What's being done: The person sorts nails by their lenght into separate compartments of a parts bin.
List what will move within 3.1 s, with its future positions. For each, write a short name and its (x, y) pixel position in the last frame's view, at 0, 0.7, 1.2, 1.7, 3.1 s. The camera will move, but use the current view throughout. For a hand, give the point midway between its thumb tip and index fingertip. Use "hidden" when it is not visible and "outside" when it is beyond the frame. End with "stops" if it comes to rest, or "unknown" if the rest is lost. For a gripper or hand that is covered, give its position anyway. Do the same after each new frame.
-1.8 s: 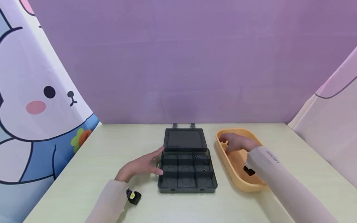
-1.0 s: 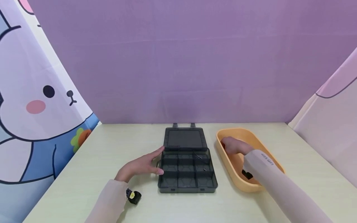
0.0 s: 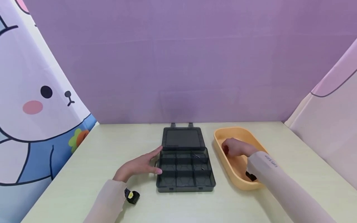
thin metal nail: (226, 154) (230, 149) (225, 146) (210, 148) (203, 155)
right hand: (226, 155) (232, 149) (227, 146) (213, 149) (204, 154)

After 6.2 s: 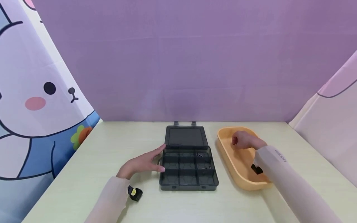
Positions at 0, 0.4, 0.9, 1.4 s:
thin metal nail: (233, 146) (233, 142) (226, 143) (213, 151)
right hand: (234, 145) (234, 143) (227, 144) (216, 151)

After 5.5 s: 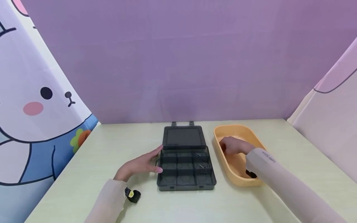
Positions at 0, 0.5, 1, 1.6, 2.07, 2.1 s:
thin metal nail: (225, 153) (229, 155) (237, 151) (223, 146) (208, 148) (207, 148)
right hand: (221, 153) (231, 155) (235, 150) (223, 145) (211, 150) (210, 150)

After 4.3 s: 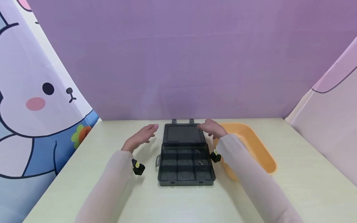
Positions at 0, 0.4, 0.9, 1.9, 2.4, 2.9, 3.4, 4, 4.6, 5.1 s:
dark plastic parts bin with hinged lid: (185, 155) (185, 155) (185, 155) (185, 155) (185, 149) (184, 142) (183, 137) (183, 137) (183, 144) (182, 146)
left hand: (157, 125) (154, 121) (153, 120) (156, 124) (157, 119) (157, 112) (156, 108) (156, 110) (156, 122) (155, 135)
right hand: (199, 129) (202, 118) (205, 122) (205, 124) (204, 117) (206, 110) (206, 106) (208, 108) (209, 123) (207, 135)

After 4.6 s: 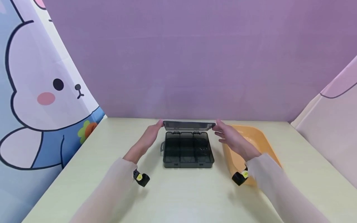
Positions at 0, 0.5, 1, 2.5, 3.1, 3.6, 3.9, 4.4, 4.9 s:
left hand: (161, 121) (160, 134) (160, 143) (159, 161) (165, 149) (177, 158) stops
right hand: (214, 124) (211, 136) (208, 147) (202, 154) (202, 157) (195, 159) (195, 158) stops

